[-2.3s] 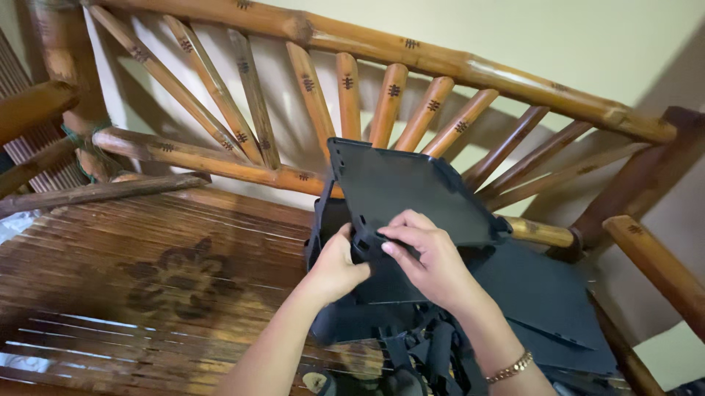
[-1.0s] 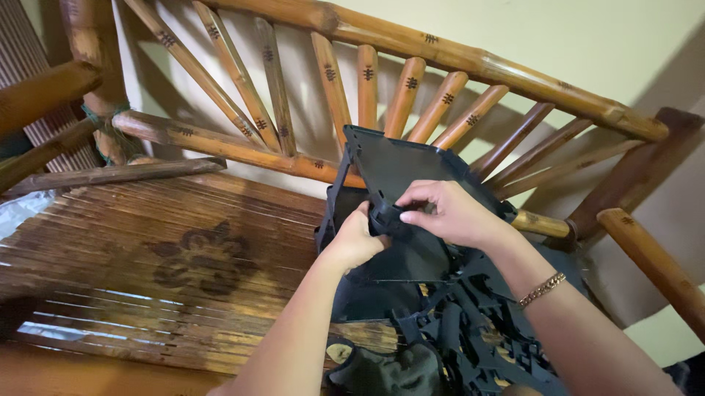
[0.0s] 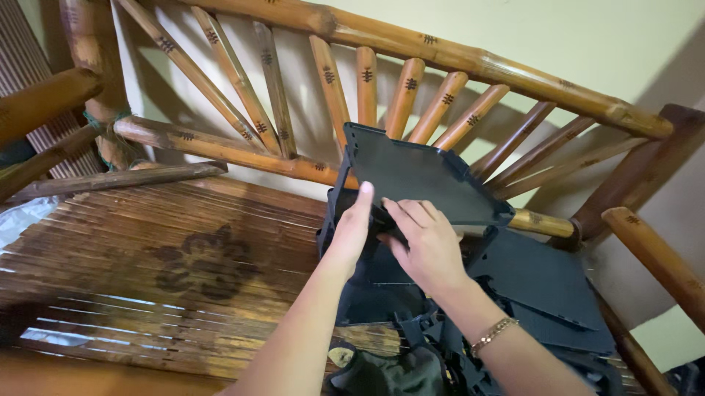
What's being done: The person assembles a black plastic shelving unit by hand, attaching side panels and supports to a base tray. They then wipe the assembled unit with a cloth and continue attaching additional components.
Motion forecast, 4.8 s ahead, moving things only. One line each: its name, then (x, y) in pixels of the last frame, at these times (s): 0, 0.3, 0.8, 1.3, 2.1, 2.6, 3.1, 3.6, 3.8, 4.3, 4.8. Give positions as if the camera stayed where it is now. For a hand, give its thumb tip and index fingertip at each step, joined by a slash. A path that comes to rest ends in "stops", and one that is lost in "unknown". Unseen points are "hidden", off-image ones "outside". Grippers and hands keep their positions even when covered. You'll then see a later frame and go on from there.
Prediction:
black plastic shelving unit: (402, 215) (406, 209) (406, 216) (408, 223) (412, 218) (393, 206) (386, 208) (387, 212) (388, 205) (363, 205) (372, 201)
left hand: (367, 189)/(385, 202) (369, 195)/(381, 206) (355, 198)/(368, 216) (369, 204)/(365, 217) (344, 204)/(352, 218) (424, 270)/(427, 247) (399, 311)/(416, 268) (420, 281)/(418, 267) (400, 222)/(394, 186) (403, 243)/(402, 225) (383, 217)/(366, 190)
right hand: (385, 240)/(386, 204) (385, 240)/(385, 205) (382, 307)/(394, 279) (454, 244)/(467, 225) (465, 233)/(479, 212) (445, 235)/(452, 214) (441, 241)/(447, 221) (421, 255)/(432, 248) (398, 280)/(408, 253) (394, 311)/(400, 285) (416, 275)/(429, 255)

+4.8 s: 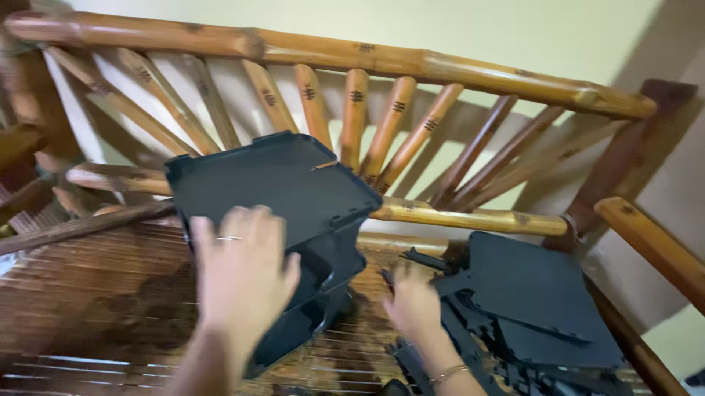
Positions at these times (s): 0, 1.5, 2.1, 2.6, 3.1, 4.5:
black plastic shelving unit: (281, 231) (301, 259) (320, 256) (292, 256) (340, 249) (309, 239)
left hand: (298, 247)/(271, 219) (287, 248)/(229, 213) (243, 213)/(232, 189) (383, 254)/(397, 201) (360, 277)/(395, 227) (337, 269)/(314, 232)
right hand: (384, 296)/(399, 272) (308, 143)/(327, 151) (393, 264)/(402, 242) (353, 271)/(366, 241) (359, 294)/(389, 263) (370, 277)/(381, 246)

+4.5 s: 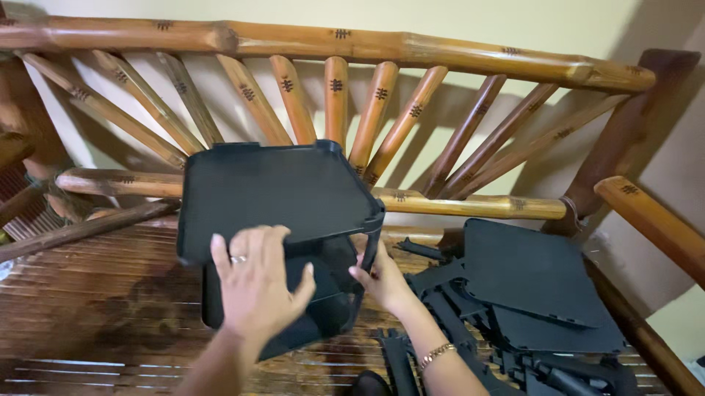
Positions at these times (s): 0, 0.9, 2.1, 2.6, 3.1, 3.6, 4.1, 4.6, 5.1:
black plastic shelving unit: (281, 236) (275, 241) (286, 242) (284, 245) (290, 243) (297, 246) (308, 246) (292, 240) (307, 237)
gray and green cloth: hidden hidden hidden (302, 227) (340, 227) (325, 263) (289, 247) (341, 180) (312, 274)
left hand: (306, 265)/(280, 229) (239, 242)/(255, 218) (232, 230)/(226, 230) (242, 232)/(250, 237) (236, 227)/(244, 238) (238, 226)/(246, 236) (244, 219)/(244, 218) (248, 232)/(250, 234) (241, 225)/(248, 227)
right hand: (349, 271)/(361, 240) (322, 264)/(326, 239) outside/(327, 393) (312, 255)/(328, 212) (346, 242)/(351, 221) (349, 254)/(335, 241) (276, 233)/(263, 223) (323, 165)/(335, 166) (323, 269)/(317, 250)

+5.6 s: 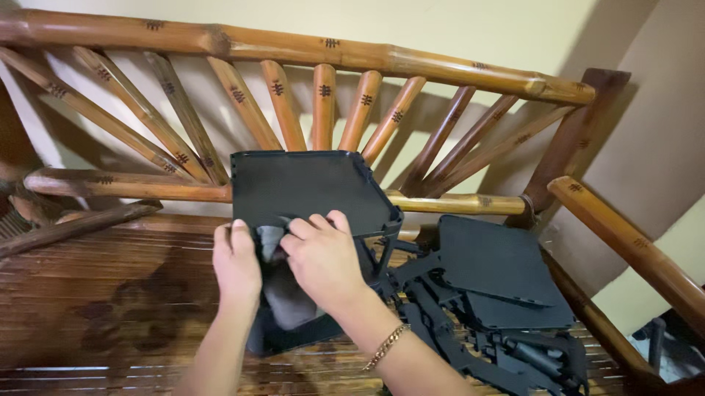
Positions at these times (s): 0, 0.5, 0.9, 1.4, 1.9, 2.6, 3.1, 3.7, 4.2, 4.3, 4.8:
black plastic shelving unit: (311, 240) (312, 244) (311, 242) (319, 235) (286, 231) (281, 245) (294, 251) (270, 255) (278, 256) (265, 251) (298, 245)
gray and green cloth: (282, 275) (382, 247) (384, 252) (314, 234) (343, 225) (358, 236) (357, 237) (358, 200) (347, 251) (363, 229) (342, 361)
left hand: (237, 224)/(244, 227) (237, 218)/(255, 217) (238, 223)/(255, 222) (263, 229)/(274, 224) (189, 209)/(162, 198) (207, 211)/(206, 206) (170, 213)/(194, 198) (192, 214)/(214, 222) (202, 225)/(206, 230) (163, 223)/(160, 223) (240, 230)/(219, 196)
right hand: (294, 257)/(294, 256) (386, 221)/(398, 199) (411, 206)/(406, 200) (315, 252)/(321, 230) (332, 247)/(343, 226) (260, 251)/(275, 232) (249, 218)/(268, 228) (303, 249)/(320, 235) (264, 271)/(272, 261) (284, 274)/(304, 256) (280, 393)/(295, 362)

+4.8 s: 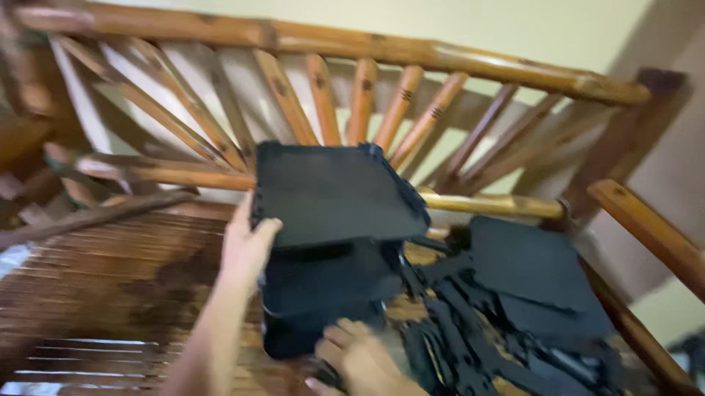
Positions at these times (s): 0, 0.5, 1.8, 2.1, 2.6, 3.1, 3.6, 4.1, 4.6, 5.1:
black plastic shelving unit: (333, 240) (352, 238) (379, 238) stops
gray and green cloth: (369, 358) (329, 373) (329, 370) (419, 321) (432, 310) (480, 265) (455, 288) (462, 286) (485, 278) (449, 282)
black plastic support post: hidden (429, 313) (345, 285) (347, 296) (412, 306) (412, 287) (432, 299) (431, 297) (438, 287) (434, 284)
left hand: (276, 222)/(256, 188) (290, 221)/(274, 192) (352, 279)/(347, 293) (361, 276)/(361, 286) (412, 305)/(410, 305) (424, 272)/(421, 290) (444, 294)/(432, 297) (447, 281)/(446, 277) (442, 268)/(446, 275) (437, 252)/(453, 261)
right hand: (311, 386)/(326, 356) (426, 329)/(438, 316) (365, 384)/(371, 371) (445, 292)/(431, 292) (433, 298)/(429, 282) (506, 261)/(488, 245) (457, 287)/(450, 282) (481, 287)/(472, 273) (487, 279)/(490, 267) (447, 289)/(446, 273)

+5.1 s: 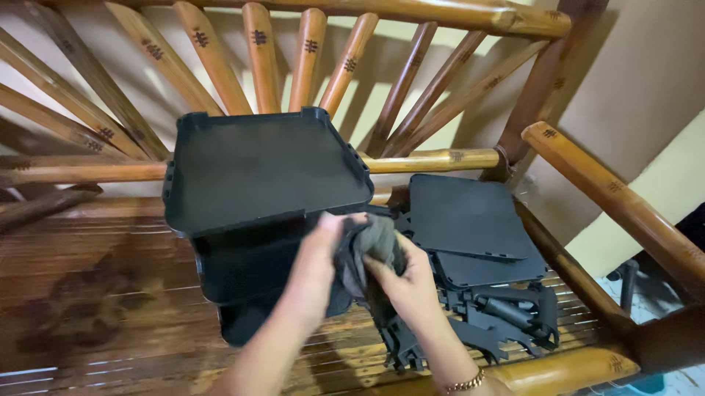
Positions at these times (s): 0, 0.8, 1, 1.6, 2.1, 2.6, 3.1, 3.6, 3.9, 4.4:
gray and green cloth: (369, 253) (387, 257) (435, 229) (363, 246) (404, 245) (382, 274) (391, 268) (391, 278) (398, 256) (385, 279)
black plastic support post: (345, 259) (339, 260) (328, 249) (333, 271) (342, 241) (330, 280) (348, 279) (357, 259) (361, 256) (370, 246)
left hand: (342, 223)/(366, 230) (306, 231)/(325, 243) (291, 225)/(308, 239) (326, 248)/(333, 248) (305, 233)/(316, 237) (326, 291)/(318, 299) (352, 282)/(343, 292) (346, 268)/(332, 272) (363, 257)/(352, 282) (374, 265)/(371, 239)
right hand: (365, 261)/(366, 243) (391, 265)/(392, 245) (424, 244)/(447, 212) (347, 299)/(340, 264) (411, 259)/(409, 238) (384, 261)/(387, 243) (417, 232)/(409, 227) (399, 236)/(394, 239) (428, 235)/(402, 233) (401, 245)/(391, 234)

